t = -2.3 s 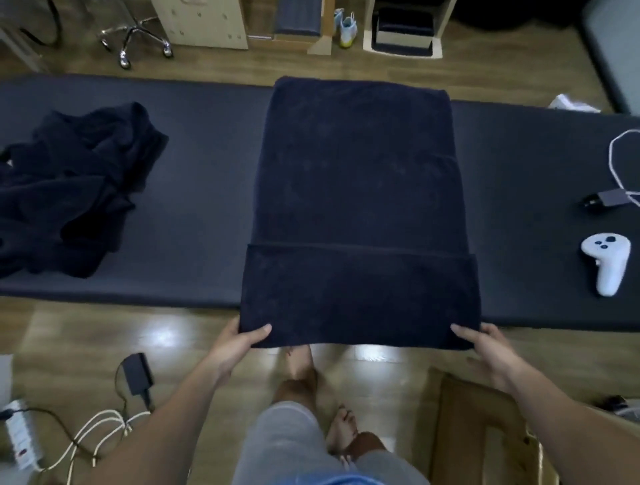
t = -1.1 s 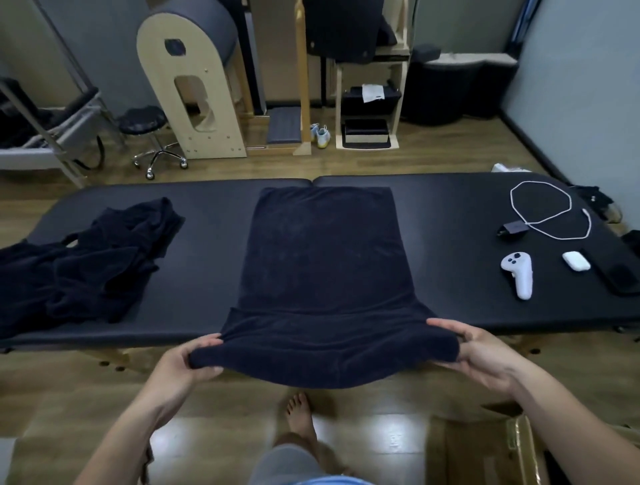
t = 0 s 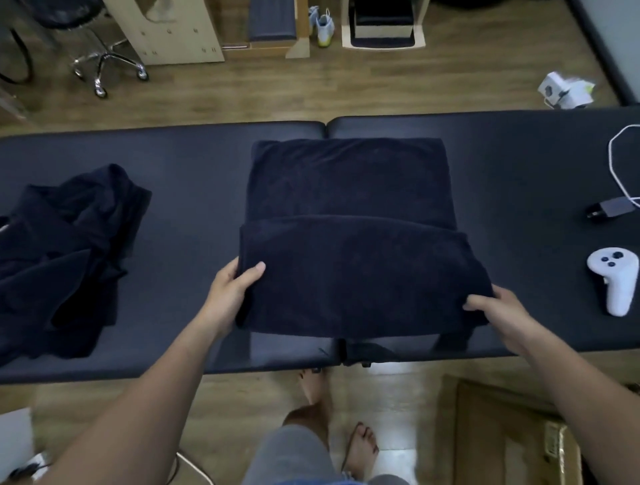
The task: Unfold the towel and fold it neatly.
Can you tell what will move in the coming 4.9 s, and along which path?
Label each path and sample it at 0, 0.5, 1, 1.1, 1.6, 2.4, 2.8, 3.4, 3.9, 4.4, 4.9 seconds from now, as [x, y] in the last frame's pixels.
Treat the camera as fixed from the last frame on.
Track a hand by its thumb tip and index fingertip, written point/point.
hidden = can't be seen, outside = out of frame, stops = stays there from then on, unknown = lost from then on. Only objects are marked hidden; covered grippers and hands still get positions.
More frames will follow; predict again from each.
navy towel with white logo: [355, 238] [361, 261] [359, 271] [358, 271] [360, 315] [354, 297] [348, 209] [353, 224] [352, 227] [351, 251] [354, 248]
left hand: [263, 269]/[266, 260] [262, 326]/[265, 324] [264, 346]/[261, 349] [262, 348]/[257, 351] [266, 408]/[264, 407] [262, 327]/[262, 328] [265, 220]/[262, 221] [265, 278]/[260, 277] [258, 291]/[258, 287] [257, 330]/[256, 334] [257, 262]/[253, 257]
right hand: [464, 305]/[461, 294] [459, 350]/[460, 330] [457, 337]/[464, 336] [457, 343]/[463, 343] [472, 392]/[483, 377] [440, 319]/[454, 316] [423, 226]/[435, 221] [443, 267]/[435, 272] [440, 284]/[440, 278] [451, 321]/[458, 312] [448, 269]/[452, 257]

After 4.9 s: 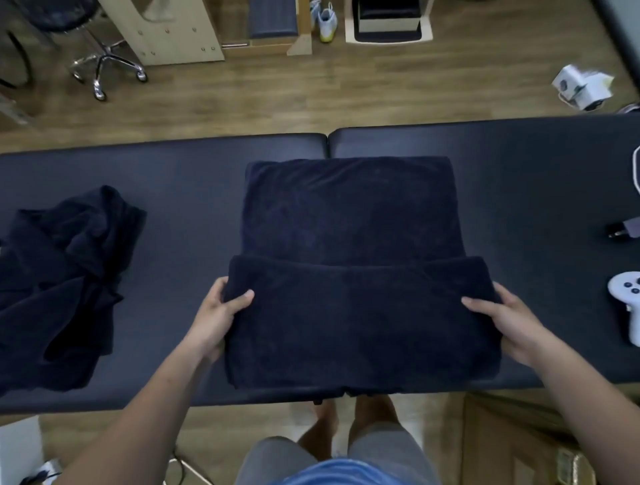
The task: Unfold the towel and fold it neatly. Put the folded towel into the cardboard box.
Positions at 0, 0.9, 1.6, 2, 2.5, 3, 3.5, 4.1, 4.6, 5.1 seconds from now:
navy towel with white logo: [357, 274] [358, 279] [361, 259] [361, 259] [361, 259] [361, 259] [369, 258] [391, 314] outside outside
left hand: [254, 292]/[251, 286] [255, 368]/[241, 371] [255, 193]/[260, 217] [370, 270]/[367, 243] [271, 251]/[245, 252] [303, 283]/[288, 257] [283, 246]/[251, 228] [312, 297]/[310, 294] [531, 448]/[525, 419] outside
right hand: [458, 301]/[462, 284] [465, 361]/[470, 358] [481, 190]/[473, 224] [373, 251]/[370, 227] [451, 221]/[469, 201] [428, 301]/[429, 273] [441, 255]/[459, 252] [498, 330]/[504, 324] outside outside

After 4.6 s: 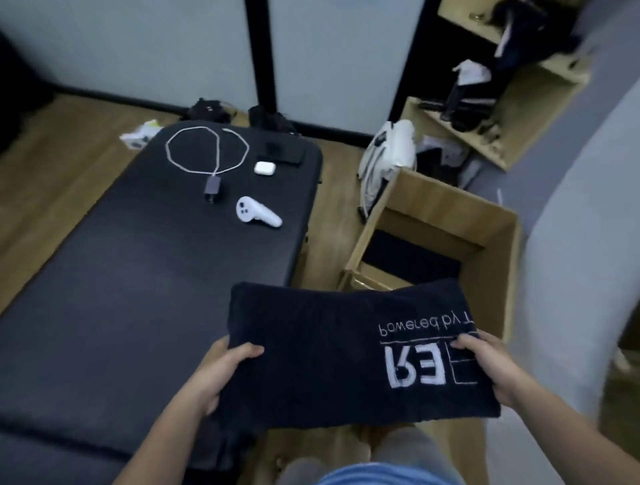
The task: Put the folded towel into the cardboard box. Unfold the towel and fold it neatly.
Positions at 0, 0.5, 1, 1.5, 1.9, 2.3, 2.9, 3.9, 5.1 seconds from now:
navy towel with white logo: [355, 355] [469, 265] [473, 228] [431, 245] [431, 245] [427, 245] [427, 245] [427, 245] hidden
left hand: [268, 347]/[265, 334] [404, 247]/[393, 244] [421, 217]/[415, 217] [394, 233]/[385, 227] [394, 243]/[390, 226] [399, 254]/[399, 241] [427, 248]/[427, 237] [246, 435]/[194, 419] unknown
right hand: [450, 345]/[445, 337] [524, 279]/[522, 278] [509, 254]/[511, 254] [461, 263]/[463, 264] [455, 266]/[467, 264] [438, 267]/[443, 259] [463, 248]/[471, 241] [283, 380]/[244, 351] unknown

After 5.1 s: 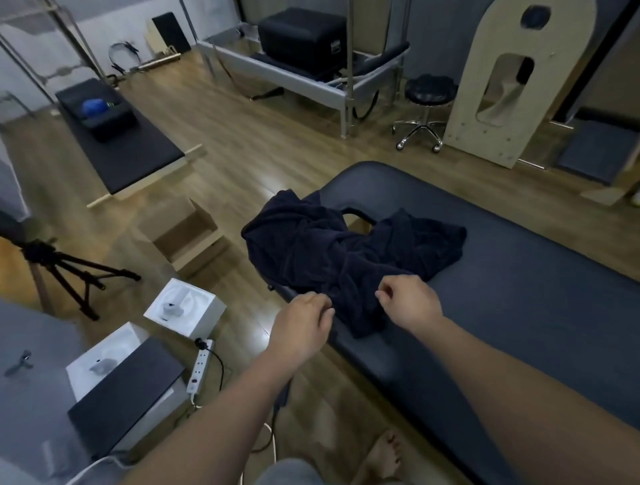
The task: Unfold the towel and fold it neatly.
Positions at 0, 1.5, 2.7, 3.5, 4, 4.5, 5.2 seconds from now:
navy towel with white logo: [345, 255] outside outside outside outside outside outside
right hand: [380, 289]/[382, 297] outside outside unknown

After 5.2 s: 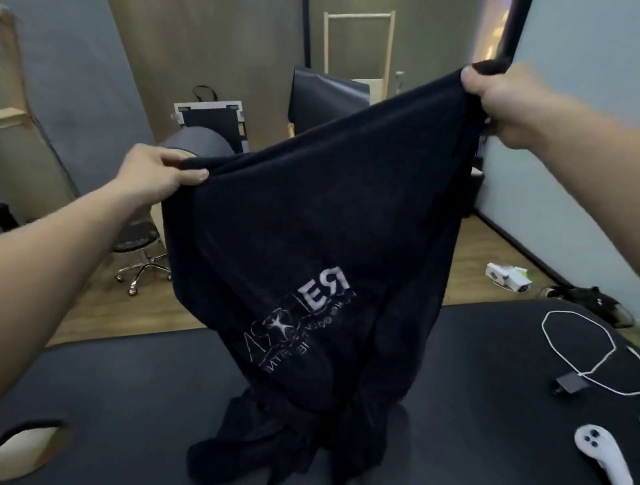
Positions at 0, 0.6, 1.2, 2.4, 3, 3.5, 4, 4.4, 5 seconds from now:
navy towel with white logo: [325, 280] [307, 294] [252, 297] [259, 286] [259, 266] [226, 248] [228, 236] [207, 206] [274, 371]
left hand: [210, 176]/[206, 170] [296, 122]/[321, 108] [195, 113]/[208, 101] [249, 68]/[249, 82] [207, 4]/[216, 11] outside outside outside [177, 242]/[193, 235]
right hand: [460, 64]/[466, 70] [311, 171]/[325, 168] [266, 136]/[266, 125] [249, 152]/[250, 143] [276, 205]/[276, 208] [215, 155]/[212, 146] [237, 175]/[228, 160] [223, 185]/[222, 166] [293, 276]/[299, 270]

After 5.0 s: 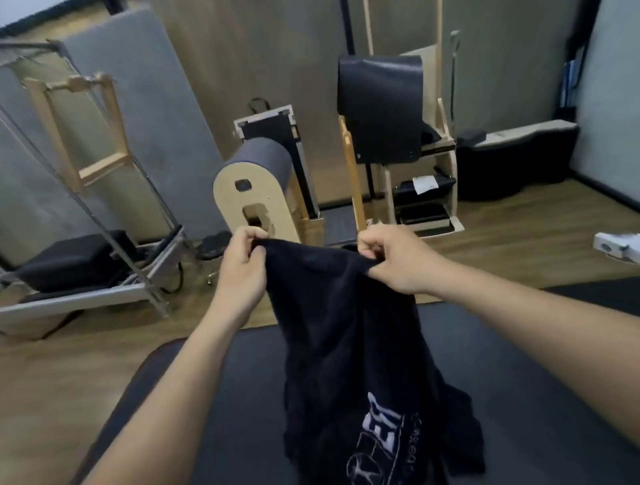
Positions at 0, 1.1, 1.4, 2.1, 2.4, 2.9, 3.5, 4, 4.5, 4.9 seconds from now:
navy towel with white logo: [360, 365] [362, 380] [370, 368] [319, 288] [320, 257] [354, 311] [388, 396] [394, 383] [407, 368] [413, 362]
left hand: [257, 249]/[271, 241] [367, 322]/[345, 252] [360, 284]/[367, 275] [201, 103]/[219, 80] [141, 155]/[148, 132] [198, 210]/[195, 194] [291, 407]/[303, 388] [478, 397]/[479, 393] [465, 362]/[476, 361] [455, 344]/[457, 344]
right hand: [367, 271]/[373, 264] [379, 298]/[383, 288] [392, 294]/[382, 291] [373, 278]/[370, 279] [467, 158]/[466, 145] [511, 244]/[527, 240] [545, 441]/[560, 444] [513, 416]/[534, 417] [489, 367]/[485, 369] [497, 349]/[496, 342]

